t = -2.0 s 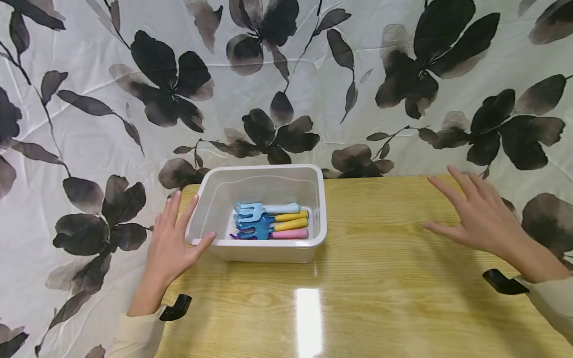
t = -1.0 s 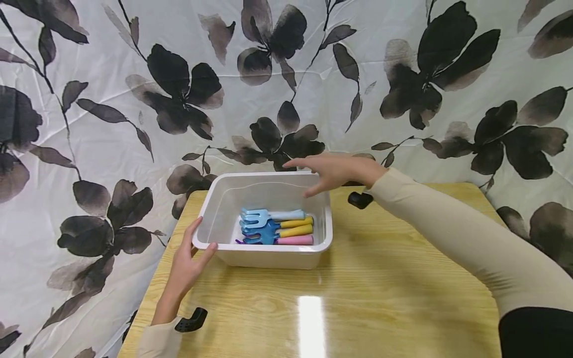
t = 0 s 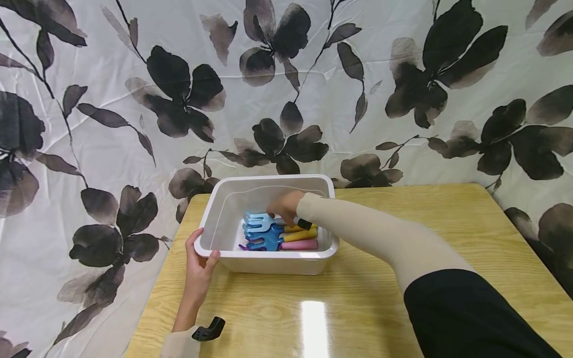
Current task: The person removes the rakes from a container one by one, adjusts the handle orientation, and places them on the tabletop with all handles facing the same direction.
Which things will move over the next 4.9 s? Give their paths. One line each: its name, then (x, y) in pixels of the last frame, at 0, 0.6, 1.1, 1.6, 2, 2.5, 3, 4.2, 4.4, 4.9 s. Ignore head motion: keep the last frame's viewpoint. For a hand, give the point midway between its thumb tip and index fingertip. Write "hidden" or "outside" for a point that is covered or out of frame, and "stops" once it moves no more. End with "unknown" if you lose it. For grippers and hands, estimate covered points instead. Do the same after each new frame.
light blue toy rake: (276, 220) (276, 220) (275, 205) (301, 171) (366, 160) (436, 187) (464, 213) (461, 218) stops
right hand: (287, 223) (289, 222) (290, 207) (318, 179) (381, 170) (446, 197) (473, 221) (471, 229) (471, 227) (471, 203)

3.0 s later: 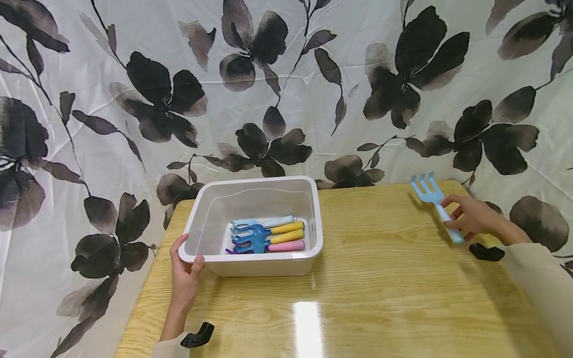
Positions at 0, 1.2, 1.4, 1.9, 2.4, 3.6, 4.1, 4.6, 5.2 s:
right hand: (449, 216) (448, 224) (448, 223) (447, 199) (429, 162) (318, 152) (281, 181) (269, 212) (277, 237)

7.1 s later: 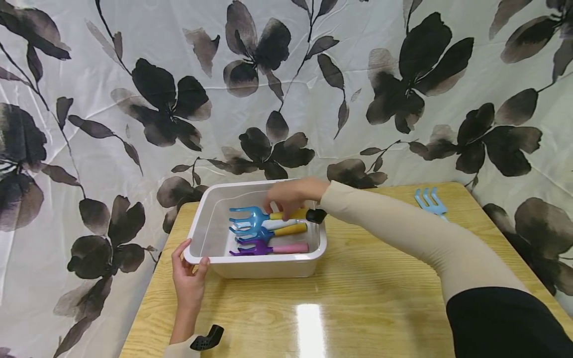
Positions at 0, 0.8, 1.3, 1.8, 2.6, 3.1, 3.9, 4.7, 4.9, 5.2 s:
blue rake with yellow handle: (269, 217) (317, 176) (369, 172) (409, 188) (418, 217) (419, 221) stops
right hand: (284, 220) (331, 182) (382, 177) (418, 193) (427, 223) (429, 227) (428, 229) (425, 195) (410, 181) (385, 166)

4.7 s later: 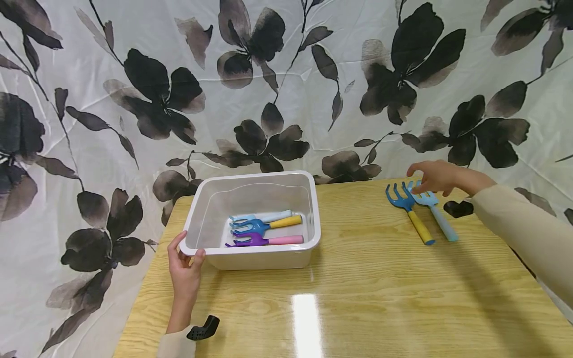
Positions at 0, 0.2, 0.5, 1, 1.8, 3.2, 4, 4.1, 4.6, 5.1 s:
purple rake with pink handle: (266, 241) (266, 241) (266, 241) (266, 241) (266, 241) (266, 241) (267, 242) (267, 242) (266, 235) (261, 212)
right hand: (416, 185) (402, 172) (377, 158) (337, 151) (273, 186) (280, 243) (283, 242) (282, 242) (276, 234) (272, 215)

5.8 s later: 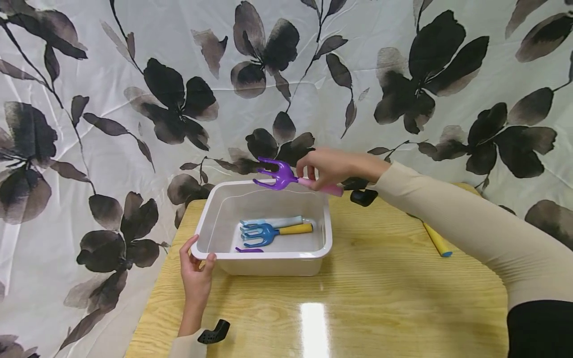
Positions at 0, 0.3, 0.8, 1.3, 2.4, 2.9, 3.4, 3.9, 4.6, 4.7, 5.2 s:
purple rake with pink handle: (298, 180) (322, 167) (362, 171) (385, 189) (399, 225) stops
right hand: (310, 184) (333, 172) (373, 176) (395, 194) (409, 230) (409, 231) (409, 231) (409, 231) (386, 188) (376, 182) (327, 175)

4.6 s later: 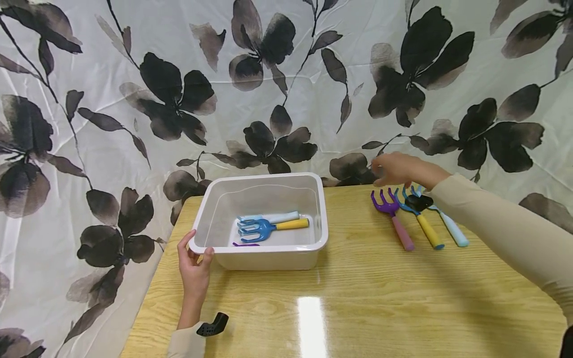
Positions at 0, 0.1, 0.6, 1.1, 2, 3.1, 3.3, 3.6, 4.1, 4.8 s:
blue rake with yellow handle: (274, 227) (274, 227) (274, 227) (274, 227) (274, 227) (275, 231) (275, 231) (273, 230) (264, 217) (276, 190)
right hand: (380, 179) (370, 173) (323, 166) (282, 186) (284, 222) (290, 231) (290, 231) (288, 229) (277, 219) (291, 194)

